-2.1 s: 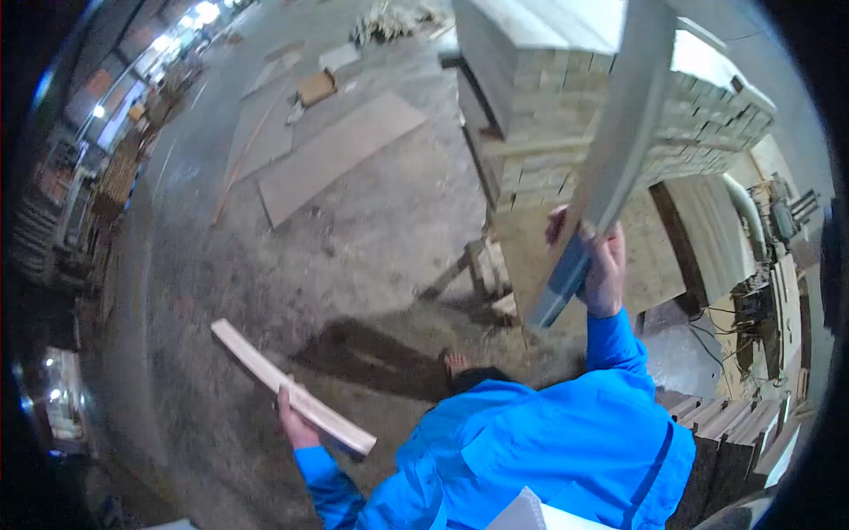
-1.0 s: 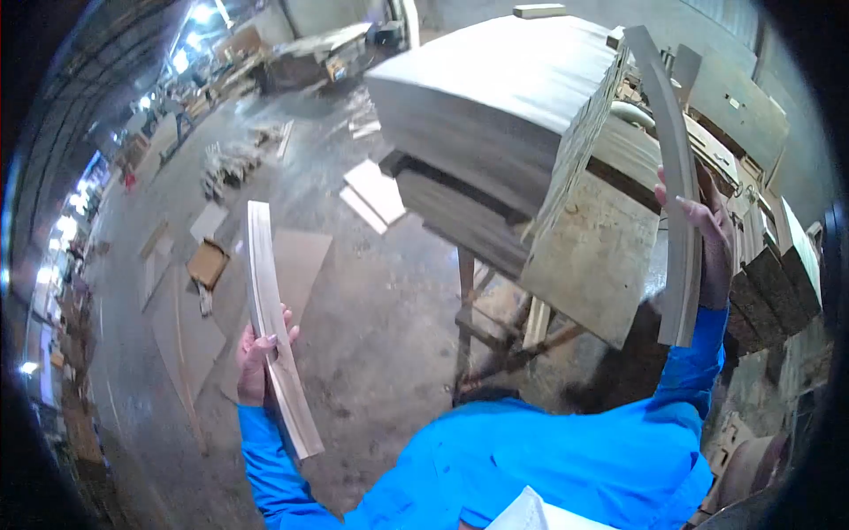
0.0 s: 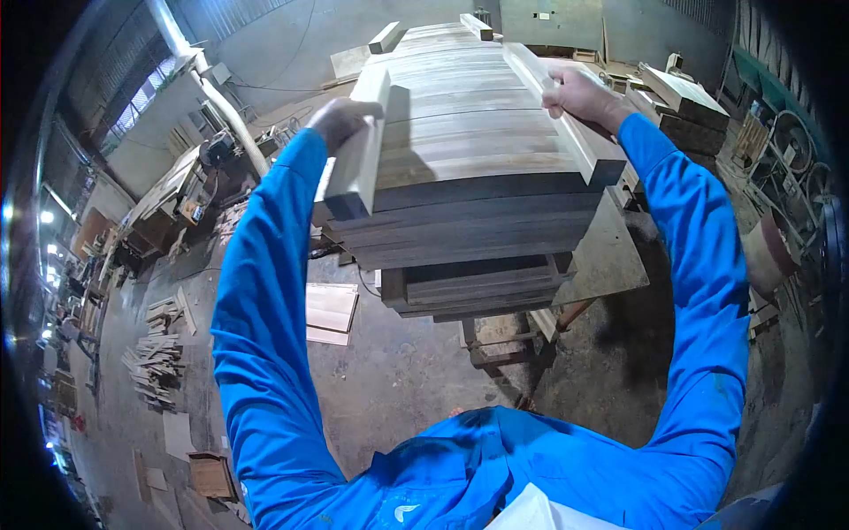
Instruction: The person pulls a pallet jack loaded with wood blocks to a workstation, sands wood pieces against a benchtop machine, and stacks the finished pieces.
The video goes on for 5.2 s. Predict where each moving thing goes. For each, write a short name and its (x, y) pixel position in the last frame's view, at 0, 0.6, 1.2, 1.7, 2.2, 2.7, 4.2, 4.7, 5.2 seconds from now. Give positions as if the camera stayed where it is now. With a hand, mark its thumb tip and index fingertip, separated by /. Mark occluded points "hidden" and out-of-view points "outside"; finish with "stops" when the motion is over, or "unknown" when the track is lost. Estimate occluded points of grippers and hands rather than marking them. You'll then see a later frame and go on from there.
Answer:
wooden batten: (361, 139) (367, 145) (359, 134) (361, 141) (359, 153) (334, 137) stops
wooden batten: (564, 113) (559, 113) (558, 118) (559, 114) (580, 133) hidden (489, 126) stops
left hand: (381, 112)/(375, 122) (380, 140)/(371, 114) (378, 131)/(374, 119) (358, 198)/(327, 145) (367, 201)/(343, 167) (346, 252)/(298, 226) (584, 247)/(560, 253) (600, 236)/(591, 242) (628, 179)/(611, 181)
right hand: (545, 99)/(547, 100) (545, 107)/(551, 108) (543, 106)/(551, 109) (544, 102)/(551, 88) (560, 121)/(561, 96) (672, 179)/(670, 156) (678, 268)/(675, 266) (667, 194)/(660, 191) (632, 160)/(625, 168)

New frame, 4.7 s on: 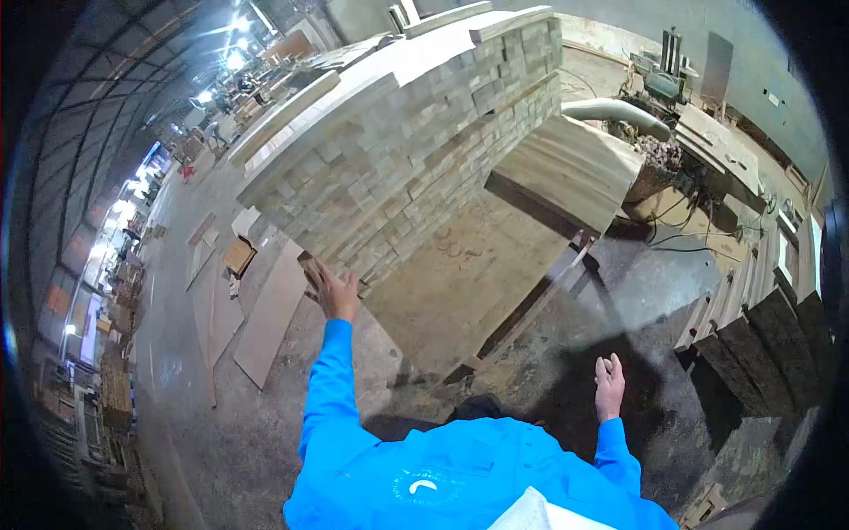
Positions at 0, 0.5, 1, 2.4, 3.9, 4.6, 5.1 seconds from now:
wooden batten: hidden hidden hidden (525, 169) (388, 52) (376, 58) (373, 58)
wooden batten: hidden hidden hidden (530, 186) (515, 229) (514, 235) (496, 213)
left hand: (355, 273)/(317, 261) (537, 285)/(519, 269) (592, 214)/(590, 219) (548, 185)/(549, 185) (487, 243)/(474, 250) (491, 241)/(478, 251) (485, 219)/(463, 227)
right hand: (599, 363)/(613, 353) (621, 283)/(620, 287) (634, 229)/(626, 243) (594, 184)/(564, 147) (387, 52)/(374, 51) (374, 59)/(361, 58) (372, 43)/(356, 30)

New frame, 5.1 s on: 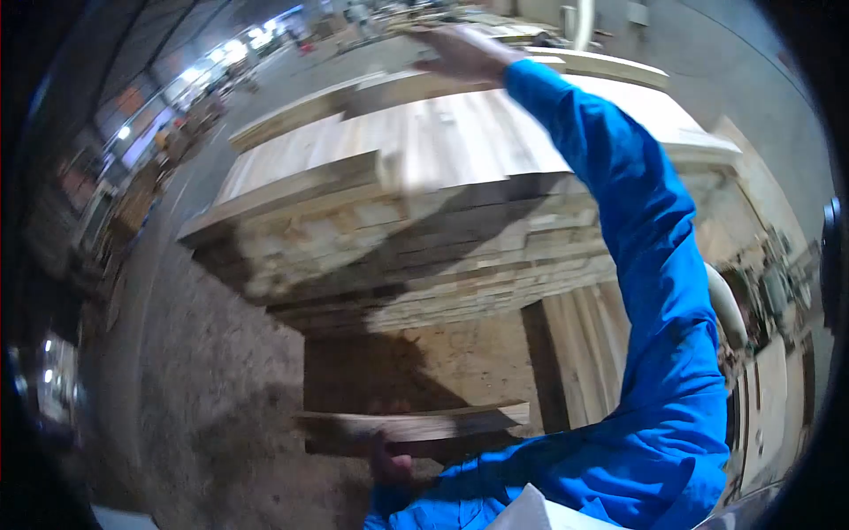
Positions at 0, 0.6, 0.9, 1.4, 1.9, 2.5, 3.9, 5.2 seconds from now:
wooden batten: (414, 424) (385, 89) (456, 88) (481, 142) (502, 134) (533, 115) hidden (506, 131)
wooden batten: hidden hidden hidden hidden hidden hidden (673, 367) (808, 235)
left hand: (381, 436)/(377, 406) (399, 268)/(347, 211) (370, 209)/(307, 139) (405, 191)/(367, 127) (406, 195)/(374, 126) (390, 191)/(377, 125) (639, 449)/(639, 433) (628, 375)/(624, 353)
right hand: (414, 74)/(401, 38) (510, 97)/(471, 43) (508, 84)/(486, 54) (512, 129)/(493, 109) (628, 140)/(613, 101) (638, 154)/(640, 102) (679, 407)/(686, 404) (810, 295)/(810, 263)

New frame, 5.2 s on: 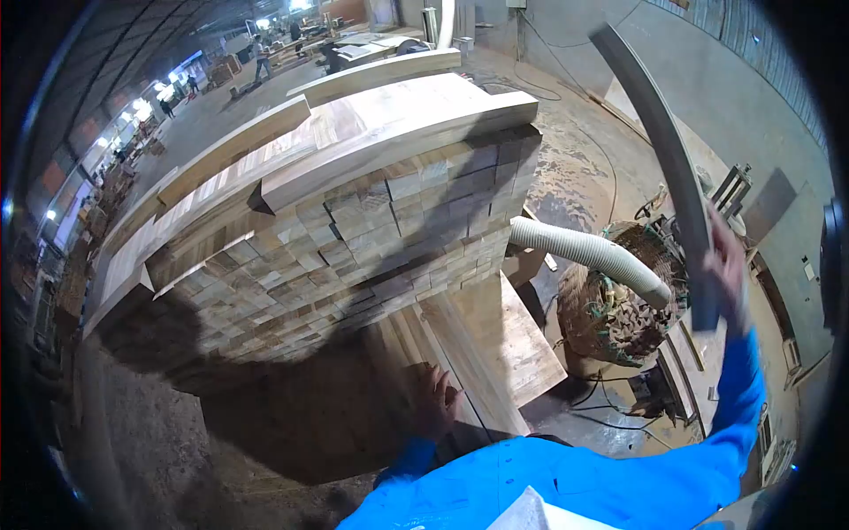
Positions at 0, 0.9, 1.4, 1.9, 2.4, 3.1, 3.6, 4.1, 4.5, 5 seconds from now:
wooden batten: (677, 172) (605, 102) (451, 365) (437, 378) (440, 376) (440, 376) (440, 376) (440, 376) (440, 376) (462, 369)
left hand: (462, 394)/(449, 373) (470, 391)/(443, 366) (413, 453)/(387, 464) (539, 398)/(530, 379) (530, 374)/(503, 366) (522, 375)/(489, 375) (522, 378)/(490, 379) (528, 378)/(505, 379) (520, 396)/(485, 393) (509, 411)/(468, 404)
right hand: (701, 260)/(701, 208) (636, 148)/(624, 118) (543, 353)/(514, 322) (488, 354)/(476, 336) (525, 73)/(509, 61) (441, 60)/(429, 56) (448, 64)/(433, 58) (586, 156)/(568, 148) (520, 351)/(496, 320) (496, 365)/(458, 348)

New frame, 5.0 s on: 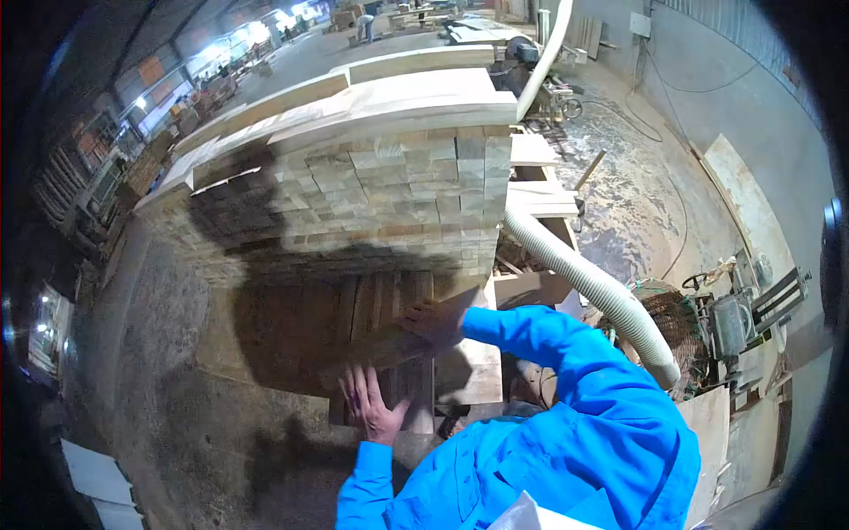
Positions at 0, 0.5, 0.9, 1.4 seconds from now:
wooden batten: (398, 342) (486, 197) (439, 40) (460, 68)
left hand: (406, 395)/(367, 365) (423, 325)/(377, 255) (482, 36)/(449, 38) (502, 55)/(476, 67)
right hand: (426, 352)/(398, 320) (525, 234)/(503, 201) (577, 163)/(585, 146) (579, 230)/(580, 218)

